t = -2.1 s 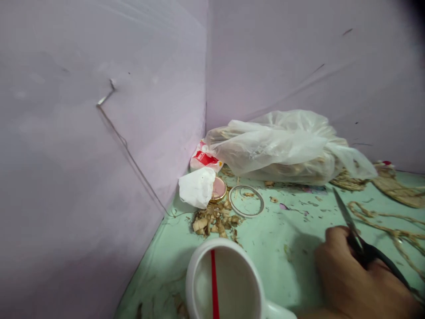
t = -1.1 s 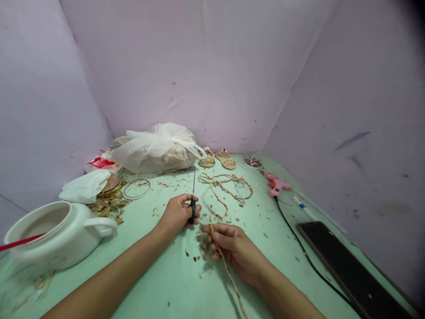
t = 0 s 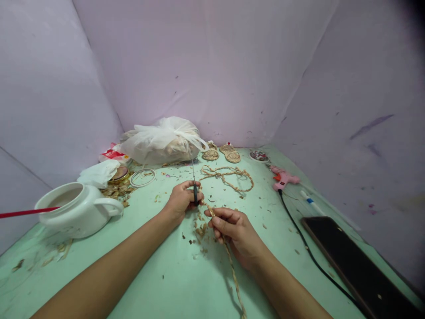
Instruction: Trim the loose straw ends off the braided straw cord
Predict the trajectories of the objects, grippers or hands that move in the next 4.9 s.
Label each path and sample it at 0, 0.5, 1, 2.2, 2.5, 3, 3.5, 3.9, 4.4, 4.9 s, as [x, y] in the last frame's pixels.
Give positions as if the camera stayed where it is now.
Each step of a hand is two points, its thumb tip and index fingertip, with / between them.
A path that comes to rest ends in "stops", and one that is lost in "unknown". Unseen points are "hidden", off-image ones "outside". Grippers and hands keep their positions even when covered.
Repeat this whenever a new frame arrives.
black-handled scissors: [195, 186] [206, 205] [206, 205] [197, 190] [194, 187] [193, 186] [179, 177] [187, 181] [194, 183] [207, 196]
braided straw cord: [212, 214] [225, 203] [224, 202] [222, 202] [216, 205] [210, 211] [200, 217] [210, 207] [205, 218] [213, 207]
left hand: [203, 192]/[197, 183] [200, 216]/[209, 205] [195, 216]/[208, 205] [208, 202]/[203, 190] [205, 196]/[201, 187] [197, 192]/[201, 185] [191, 186]/[184, 175] [200, 191]/[192, 179] [204, 193]/[198, 181] [212, 201]/[210, 191]
right hand: [212, 218]/[206, 214] [224, 209]/[220, 201] [224, 210]/[217, 205] [220, 206]/[220, 204] [216, 208]/[214, 214] [208, 216]/[208, 227] [205, 230]/[208, 245] [210, 218]/[206, 222] [210, 219]/[207, 226] [212, 214]/[210, 215]

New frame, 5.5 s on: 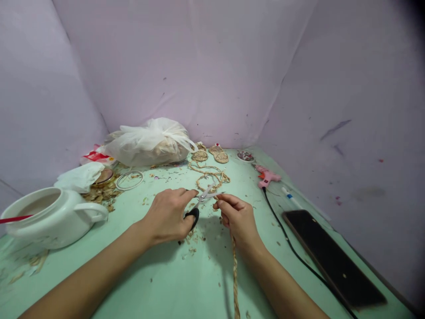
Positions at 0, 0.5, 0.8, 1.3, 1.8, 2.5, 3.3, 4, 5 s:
black-handled scissors: [199, 204] [198, 204] [198, 203] [182, 187] [193, 194] [198, 204] [198, 207] [186, 194] [183, 185]
braided straw cord: [216, 196] [215, 198] [216, 199] [216, 199] [214, 197] [213, 200] [209, 204] [205, 207] [186, 227]
left hand: [190, 214]/[199, 197] [188, 215]/[201, 198] [184, 216]/[201, 208] [189, 198]/[189, 185] [189, 207]/[196, 198] [185, 215]/[199, 199] [184, 219]/[202, 203] [195, 200]/[193, 191] [188, 197]/[185, 188]
right hand: [217, 200]/[214, 198] [218, 204]/[211, 202] [217, 203]/[213, 202] [218, 208]/[216, 205] [213, 200]/[209, 196] [212, 206]/[209, 208] [211, 210]/[205, 207] [202, 213]/[201, 213] [186, 238]/[184, 243]

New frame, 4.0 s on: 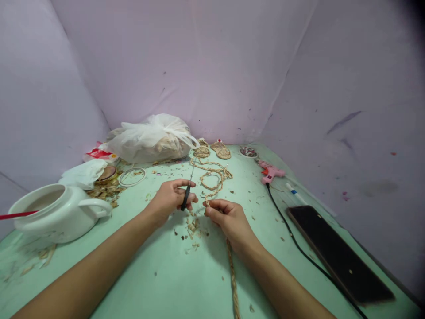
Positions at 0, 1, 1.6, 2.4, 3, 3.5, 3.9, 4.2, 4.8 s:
black-handled scissors: [188, 190] [186, 180] [181, 177] [197, 195] [203, 197] [198, 195] [200, 195] [200, 195] [188, 186]
braided straw cord: [207, 203] [189, 223] [187, 214] [218, 192] [218, 193] [221, 189] [217, 192] [217, 192] [215, 195]
left hand: [197, 196]/[196, 187] [190, 193]/[187, 184] [194, 186]/[187, 174] [193, 207]/[198, 197] [191, 210]/[201, 194] [192, 206]/[200, 189] [191, 209]/[200, 189] [187, 206]/[199, 189] [195, 195]/[194, 184]
right hand: [205, 208]/[203, 209] [189, 233]/[186, 238] [193, 217]/[180, 216] [216, 196]/[215, 193] [220, 197]/[216, 195] [218, 195]/[217, 187] [214, 198]/[210, 193] [214, 198]/[211, 191] [210, 199]/[209, 193]

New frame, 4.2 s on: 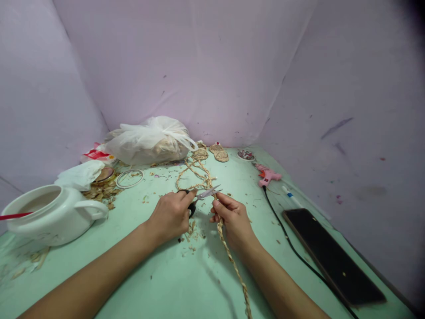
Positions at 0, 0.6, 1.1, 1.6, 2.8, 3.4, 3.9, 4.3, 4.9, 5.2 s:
black-handled scissors: [197, 198] [186, 188] [195, 200] [194, 201] [196, 202] [196, 203] [196, 203] [196, 203] [193, 200] [194, 200]
braided straw cord: [214, 195] [212, 198] [208, 201] [212, 199] [210, 200] [209, 202] [208, 202] [209, 200] [209, 197] [209, 197]
left hand: [184, 209]/[196, 192] [192, 198]/[192, 187] [188, 212]/[197, 193] [186, 213]/[196, 195] [188, 214]/[198, 195] [185, 216]/[196, 201] [186, 217]/[199, 200] [184, 215]/[198, 208] [186, 212]/[196, 192] [185, 213]/[197, 193]
right hand: [211, 201]/[209, 193] [208, 202]/[207, 196] [210, 204]/[205, 202] [210, 203]/[210, 205] [210, 203]/[211, 202] [208, 205]/[208, 204] [209, 206]/[207, 203] [211, 204]/[210, 205] [211, 204]/[208, 198] [210, 205]/[208, 198]

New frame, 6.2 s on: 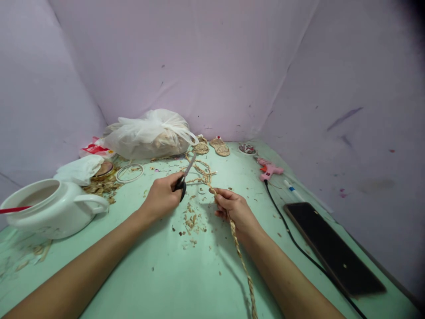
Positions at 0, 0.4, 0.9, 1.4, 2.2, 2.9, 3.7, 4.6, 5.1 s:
black-handled scissors: [183, 179] [179, 178] [182, 185] [181, 182] [194, 193] [197, 200] [198, 200] [201, 201] [191, 185]
braided straw cord: [212, 191] [209, 194] [202, 200] [197, 208] [211, 191] [211, 194] [209, 197] [212, 197] [209, 195]
left hand: [184, 190]/[189, 183] [185, 189]/[181, 183] [194, 192]/[187, 182] [191, 189]/[185, 181] [188, 205]/[194, 201] [186, 212]/[194, 205] [188, 214]/[194, 204] [189, 216]/[196, 210] [186, 199]/[192, 193]
right hand: [214, 196]/[212, 190] [208, 201]/[209, 197] [201, 208]/[204, 206] [198, 216]/[201, 213] [211, 195]/[207, 196] [210, 195]/[210, 201] [208, 199]/[208, 204] [210, 200]/[208, 209] [208, 199]/[205, 195]

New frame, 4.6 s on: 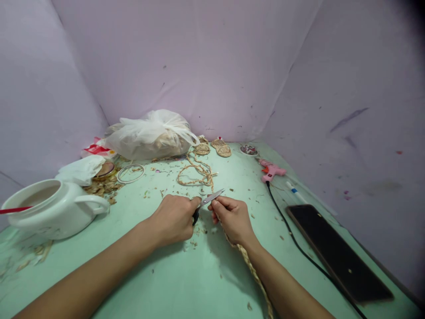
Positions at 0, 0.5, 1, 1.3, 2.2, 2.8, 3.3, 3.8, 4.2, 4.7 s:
black-handled scissors: [201, 203] [192, 187] [199, 197] [198, 197] [182, 182] [155, 191] [136, 193] [136, 193] [136, 193] [145, 191]
braided straw cord: [212, 198] [209, 196] [213, 195] [213, 195] [212, 194] [208, 194] [197, 204] [182, 218] [179, 222] [190, 207]
left hand: [189, 217]/[196, 212] [186, 200]/[193, 194] [189, 212]/[199, 190] [185, 209]/[198, 199] [179, 193]/[179, 192] [150, 191]/[153, 189] [181, 151]/[184, 152] [169, 158]/[165, 161] [169, 157]/[164, 161] [171, 150]/[172, 153]
right hand: [211, 201]/[209, 211] [209, 201]/[206, 196] [212, 199]/[211, 195] [212, 199]/[212, 196] [213, 197]/[208, 192] [208, 198]/[204, 195] [194, 213]/[189, 214] [175, 232]/[179, 257] [172, 242]/[176, 268] [190, 218]/[178, 228]

